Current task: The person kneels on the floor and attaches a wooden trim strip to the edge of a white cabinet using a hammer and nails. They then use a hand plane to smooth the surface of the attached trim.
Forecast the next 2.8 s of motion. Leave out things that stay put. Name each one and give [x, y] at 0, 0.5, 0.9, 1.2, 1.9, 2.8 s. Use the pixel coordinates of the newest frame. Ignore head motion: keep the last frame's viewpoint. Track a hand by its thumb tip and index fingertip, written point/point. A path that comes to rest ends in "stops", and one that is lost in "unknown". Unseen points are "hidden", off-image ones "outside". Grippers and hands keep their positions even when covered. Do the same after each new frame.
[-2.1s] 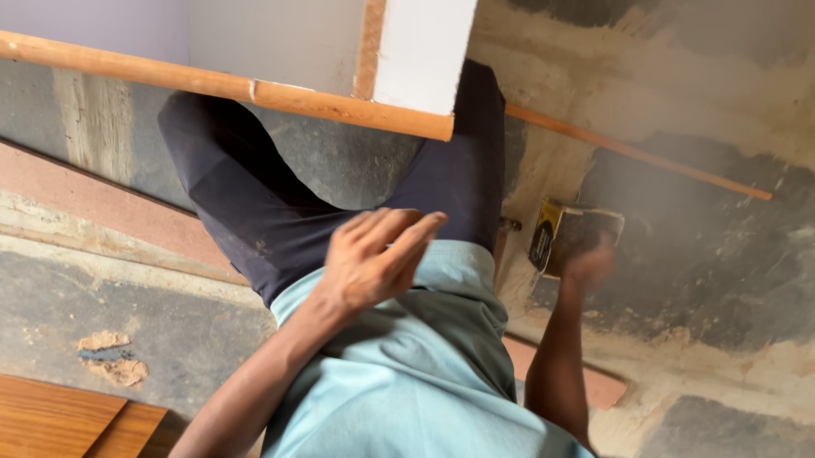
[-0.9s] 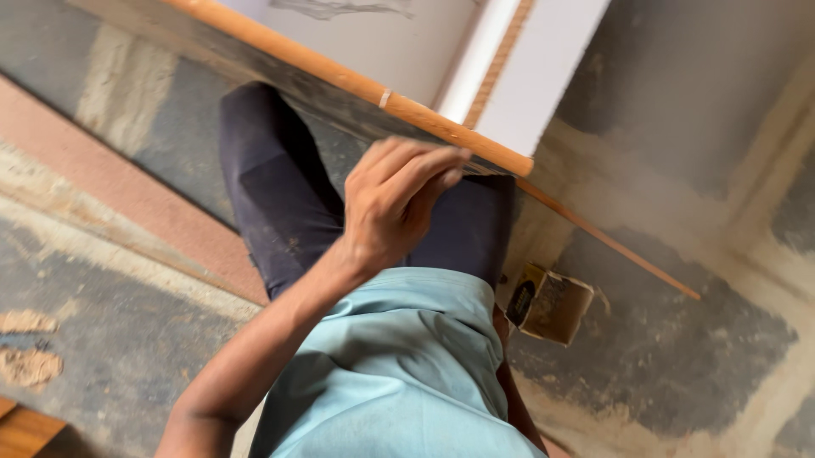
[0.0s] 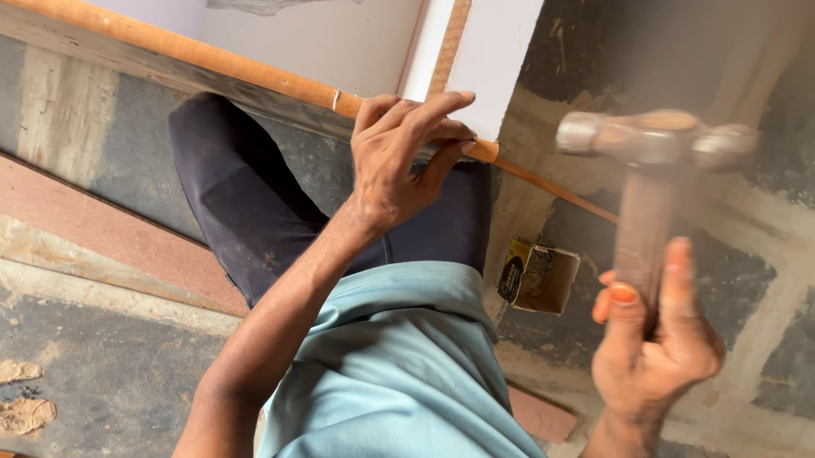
ball-peen hammer with wooden handle: [647, 210] [556, 196] [540, 201] [557, 207] [632, 221] [594, 217]
left hand: [470, 137]/[463, 91] [467, 142]/[452, 105] [465, 142]/[452, 104] [466, 144]/[450, 108] [442, 155]/[444, 119] [409, 133]/[409, 103]
right hand: [622, 285]/[679, 253] [563, 266]/[590, 231] [554, 265]/[573, 230] [554, 267]/[583, 242] [594, 288]/[644, 267] [573, 284]/[618, 258]

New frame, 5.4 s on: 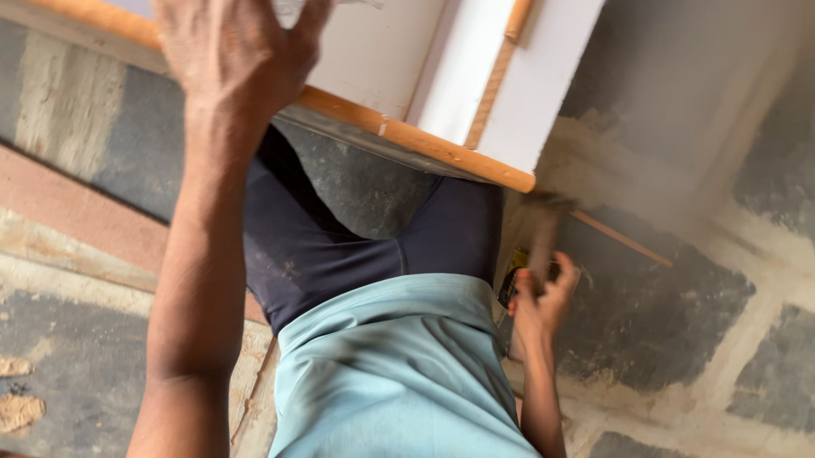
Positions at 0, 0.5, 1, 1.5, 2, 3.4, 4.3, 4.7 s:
ball-peen hammer with wooden handle: [542, 242] [486, 228] [486, 228] [486, 228] [486, 228] [486, 228] hidden hidden
right hand: [521, 276]/[555, 260] [536, 237]/[568, 206] [387, 172]/[366, 126] [396, 165]/[374, 141] [356, 168]/[362, 114] [383, 196]/[383, 104] unknown

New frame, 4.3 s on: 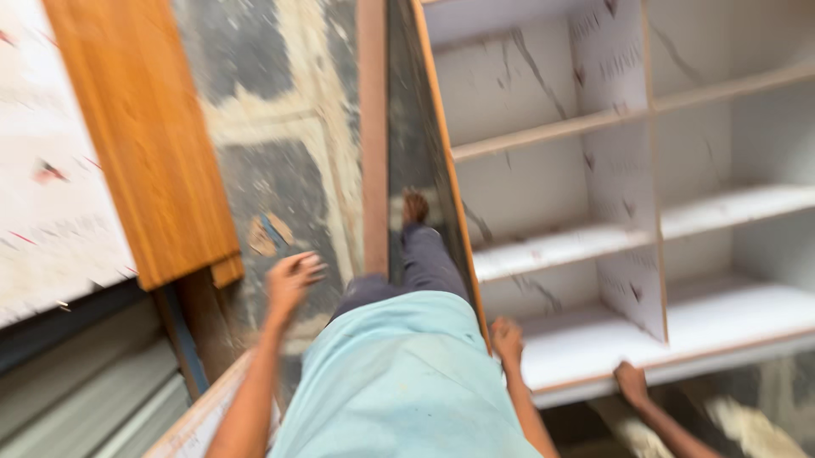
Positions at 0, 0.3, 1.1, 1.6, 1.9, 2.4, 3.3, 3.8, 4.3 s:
left hand: [311, 254]/[313, 248] outside outside outside outside outside unknown
right hand: [496, 301]/[501, 312] outside unknown

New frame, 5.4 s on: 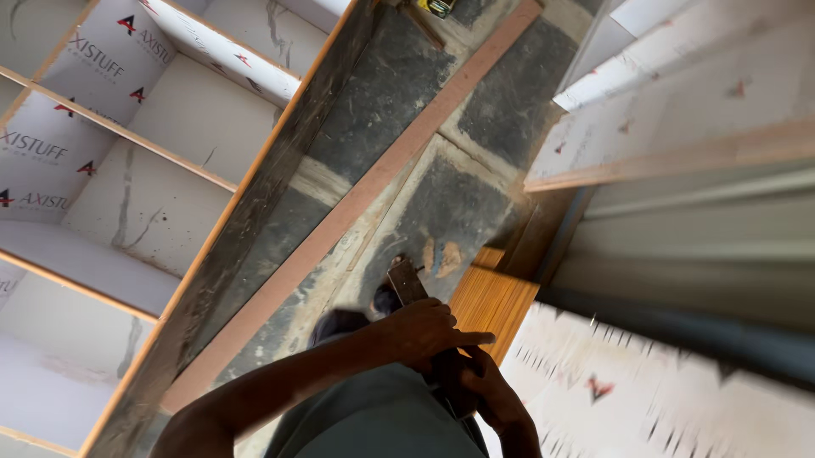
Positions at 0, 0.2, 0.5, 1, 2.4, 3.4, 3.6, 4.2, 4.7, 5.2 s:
dark wooden hand plane: [433, 333] [477, 206] [507, 23] outside outside [360, 7] [351, 20] [348, 23] [349, 28] outside
left hand: [439, 366]/[493, 334] [494, 234]/[542, 202] [439, 15]/[432, 1] outside outside/[357, 20] [350, 5]/[344, 40] [342, 14]/[335, 47] [336, 20]/[331, 52] [337, 25]/[331, 55] [350, 1]/[336, 17]
right hand: [471, 364]/[451, 337] [499, 252]/[492, 232] [518, 42]/[505, 42] outside outside outside outside outside [360, 12]/[345, 10] outside

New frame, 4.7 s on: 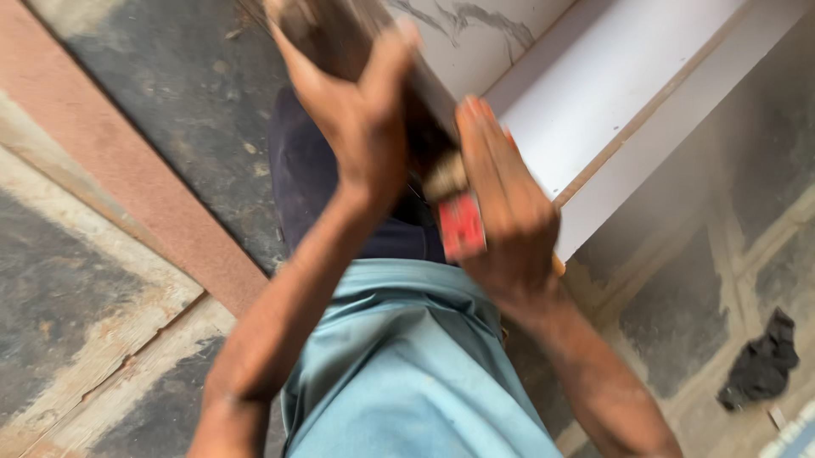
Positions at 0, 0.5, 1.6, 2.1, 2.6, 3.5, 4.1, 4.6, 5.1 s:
dark wooden hand plane: [395, 102] [777, 321] [505, 197] [508, 231] [512, 255] [425, 124] [756, 349] [507, 240] [475, 226]
left hand: [415, 40]/outside [496, 138]/[446, 40] [534, 158]/[391, 90] [540, 187]/[404, 120] [533, 212]/[409, 145] [427, 60]/outside [457, 205]/[487, 193] [478, 241]/[391, 149] [494, 206]/[400, 122]
right hand: [455, 183]/[474, 121] [786, 354]/[785, 245] [532, 263]/[563, 193] [525, 277]/[556, 217] [533, 289]/[561, 233] [483, 194]/[496, 136] [764, 334]/[776, 275] [541, 298]/[558, 271] [503, 273]/[511, 246]

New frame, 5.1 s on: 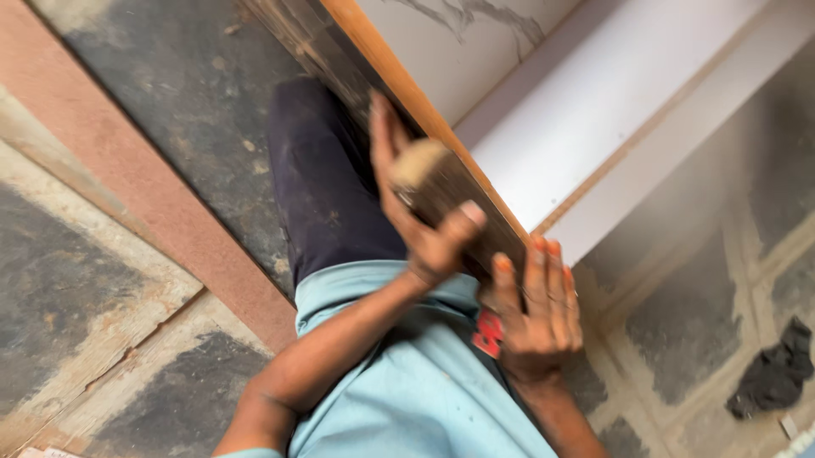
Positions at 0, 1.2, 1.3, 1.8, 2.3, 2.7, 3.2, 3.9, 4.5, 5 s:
dark wooden hand plane: [465, 226] [516, 284] [488, 239] [525, 288] [414, 146] [475, 220] [529, 299] [515, 266] [378, 110] [509, 267]
left hand: [482, 207]/[385, 116] [539, 280]/[447, 180] [507, 247]/[412, 148] [546, 274]/[449, 189] [395, 124]/[337, 55] [476, 207]/[389, 127] [544, 291]/[455, 196] [506, 258]/[440, 184] [356, 92]/[304, 14] [501, 221]/[456, 163]
right hand: [496, 274]/[503, 247] [535, 303]/[543, 288] [519, 287]/[524, 265] [547, 302]/[562, 290] [469, 224]/[459, 193] [511, 269]/[510, 250] [556, 320]/[559, 305] [540, 297]/[547, 288] [434, 168]/[421, 140] [538, 307]/[544, 285]

